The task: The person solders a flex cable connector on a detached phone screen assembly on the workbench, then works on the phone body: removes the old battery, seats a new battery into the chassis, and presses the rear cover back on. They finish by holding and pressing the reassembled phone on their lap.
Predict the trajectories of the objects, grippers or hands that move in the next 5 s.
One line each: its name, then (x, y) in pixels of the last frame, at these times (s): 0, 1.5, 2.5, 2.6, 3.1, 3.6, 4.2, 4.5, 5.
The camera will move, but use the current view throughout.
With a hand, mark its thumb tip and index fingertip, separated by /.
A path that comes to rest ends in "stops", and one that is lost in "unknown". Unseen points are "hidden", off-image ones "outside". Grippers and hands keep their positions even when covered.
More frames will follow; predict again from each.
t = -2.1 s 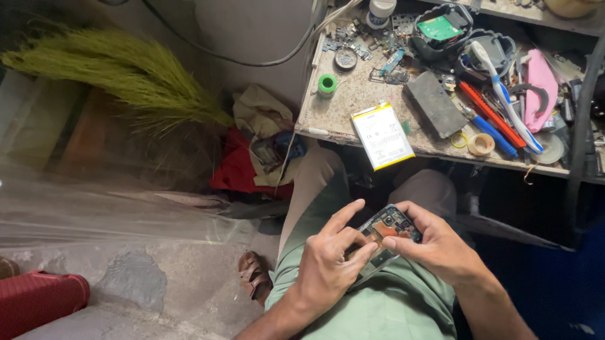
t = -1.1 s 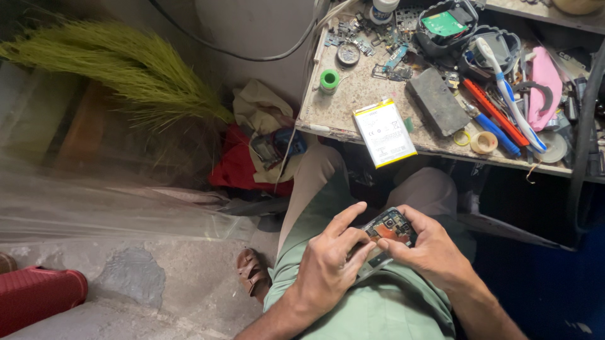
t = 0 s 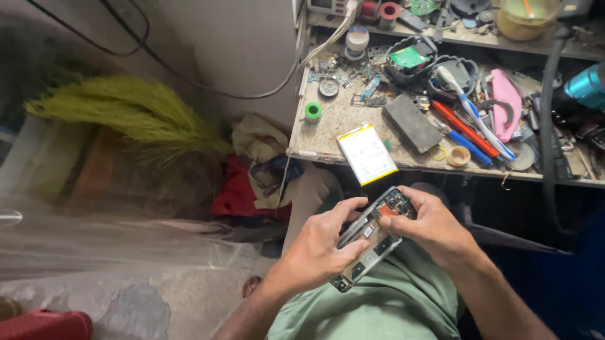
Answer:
black smartphone with open back: (372, 239) (378, 227) (375, 228) (374, 230) (372, 234) (367, 237) (344, 236) (326, 230) (327, 219)
white phone battery with yellow edges: (367, 155) (367, 155) (367, 155) (367, 155) (367, 155) (367, 155) (367, 155) (366, 151) (396, 177)
left hand: (362, 246)/(360, 201) (379, 217)/(369, 216) (380, 216)/(365, 220) (379, 214)/(368, 220) (370, 226)/(367, 228) (369, 224)/(365, 233) (336, 225)/(341, 228) (313, 223)/(320, 223) (312, 217)/(322, 214)
right hand: (384, 221)/(380, 207) (385, 214)/(385, 203) (382, 213)/(381, 202) (383, 213)/(380, 200) (383, 214)/(381, 201) (378, 217)/(376, 207) (390, 184)/(389, 169) (361, 171)/(389, 133) (400, 186)/(394, 180)

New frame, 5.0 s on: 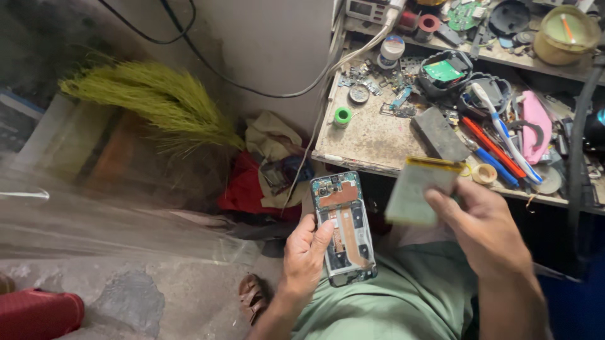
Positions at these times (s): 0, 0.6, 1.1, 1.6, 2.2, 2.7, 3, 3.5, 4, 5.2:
black smartphone with open back: (344, 228) (352, 226) (350, 223) (354, 227) (360, 232) (359, 235) (363, 239) (361, 242) (366, 253) (369, 257)
white phone battery with yellow edges: (422, 193) (358, 243) (356, 238) (358, 249) (364, 247) (362, 249) (366, 254) (363, 257) (368, 270) (373, 273)
left hand: (330, 225)/(339, 222) (336, 226)/(349, 220) (338, 229)/(347, 226) (335, 234)/(346, 224) (346, 238)/(349, 219) (346, 234)/(348, 214) (353, 236)/(350, 214) (353, 227)/(353, 222) (360, 235)/(359, 221) (364, 242)/(360, 227)
right hand: (424, 202)/(417, 195) (366, 243)/(375, 201) (381, 243)/(381, 225) (380, 254)/(388, 221) (391, 240)/(387, 225) (381, 238)/(383, 225) (379, 224)/(372, 216) (379, 229)/(370, 222) (386, 235)/(373, 228) (382, 241)/(373, 229)

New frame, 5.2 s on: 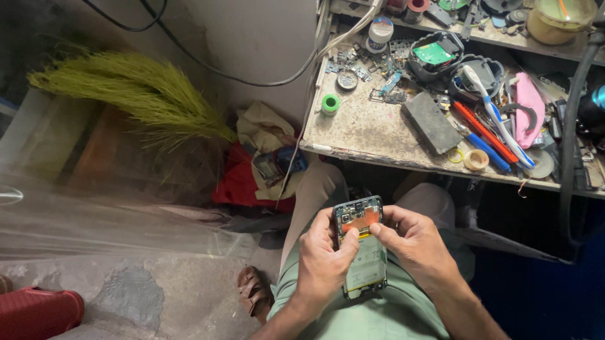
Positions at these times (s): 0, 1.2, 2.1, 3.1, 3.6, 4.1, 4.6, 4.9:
black smartphone with open back: (361, 246) (364, 263) (355, 257) (361, 264) (366, 257) stops
white phone battery with yellow edges: (365, 262) (378, 279) (367, 271) (370, 279) hidden hidden hidden hidden
left hand: (355, 231)/(351, 216) (328, 247)/(362, 180) (338, 246)/(346, 181) (347, 253)/(356, 187) (358, 239)/(361, 187) (360, 219)/(355, 182) (370, 225)/(356, 185) (374, 225)/(356, 183)
right hand: (374, 229)/(365, 218) (382, 257)/(363, 261) (359, 247)/(353, 228) (362, 248)/(357, 233) (366, 242)/(362, 230) (378, 239)/(364, 231) (380, 253)/(371, 236) (380, 252)/(374, 236)

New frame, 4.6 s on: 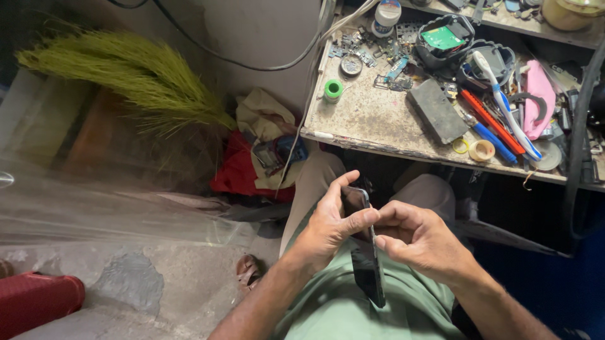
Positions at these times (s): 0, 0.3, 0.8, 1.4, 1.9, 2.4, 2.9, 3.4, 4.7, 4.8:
black smartphone with open back: (365, 246) (364, 244) (364, 242) (368, 236) (371, 235) (372, 234) (372, 233) (375, 233) (382, 228) (385, 226)
left hand: (370, 215)/(356, 175) (375, 215)/(357, 173) (377, 210)/(356, 171) (387, 208)/(361, 165) (392, 205)/(365, 164) (392, 204)/(367, 162) (392, 202)/(367, 160) (396, 203)/(371, 161) (406, 200)/(378, 155) (411, 199)/(378, 155)
right hand: (379, 243)/(371, 226) (380, 242)/(374, 227) (382, 240)/(375, 224) (386, 236)/(380, 218) (391, 235)/(385, 216) (392, 233)/(386, 215) (392, 232)/(387, 214) (396, 232)/(392, 213) (405, 228)/(401, 206) (410, 227)/(406, 205)

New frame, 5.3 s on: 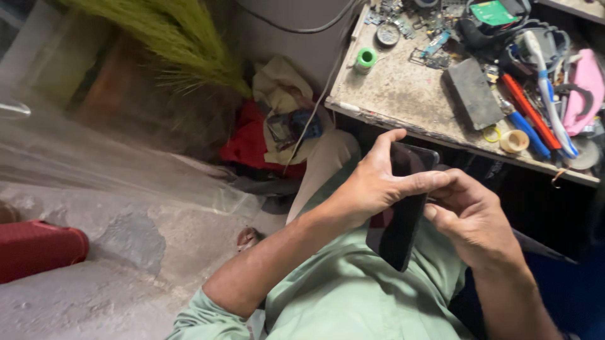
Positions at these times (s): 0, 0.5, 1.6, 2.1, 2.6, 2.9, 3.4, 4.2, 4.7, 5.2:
black smartphone with open back: (402, 207) (398, 208) (394, 208) (394, 209) (394, 211) (393, 211) (395, 219) stops
left hand: (442, 179)/(402, 134) (432, 184)/(403, 132) (432, 192)/(403, 129) (429, 190)/(403, 131) (425, 192)/(403, 134) (427, 193)/(400, 135) (413, 187)/(402, 146) (418, 192)/(400, 142) stops
right hand: (429, 210)/(427, 187) (421, 212)/(420, 189) (414, 216)/(415, 198) (415, 217)/(415, 196) (415, 220)/(413, 200) (414, 219)/(415, 202) (415, 221)/(407, 201) stops

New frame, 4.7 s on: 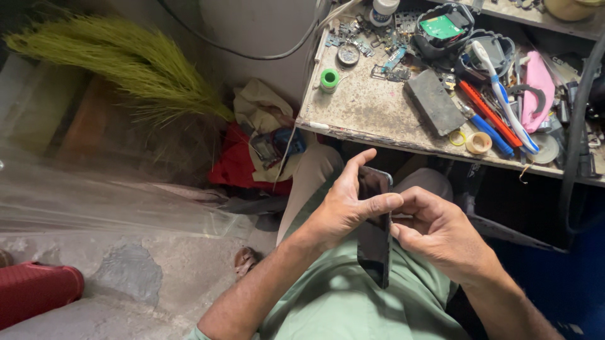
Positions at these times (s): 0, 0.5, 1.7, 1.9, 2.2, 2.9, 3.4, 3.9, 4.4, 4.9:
black smartphone with open back: (374, 227) (375, 225) (375, 224) (375, 224) (375, 223) (376, 223) (368, 200) (378, 207) (376, 207) (368, 227)
left hand: (393, 200)/(374, 152) (394, 200)/(374, 150) (396, 200)/(376, 149) (396, 200)/(376, 149) (396, 199)/(376, 149) (398, 195)/(375, 146) (397, 170)/(350, 131) (358, 189)/(356, 156) (366, 215)/(354, 161) (356, 200)/(356, 183)
right hand: (393, 230)/(387, 212) (394, 230)/(388, 212) (396, 228)/(390, 210) (396, 228)/(390, 210) (395, 227)/(390, 211) (398, 225)/(392, 205) (392, 236)/(389, 209) (400, 246)/(386, 227) (408, 243)/(386, 227) (389, 257)/(380, 228)

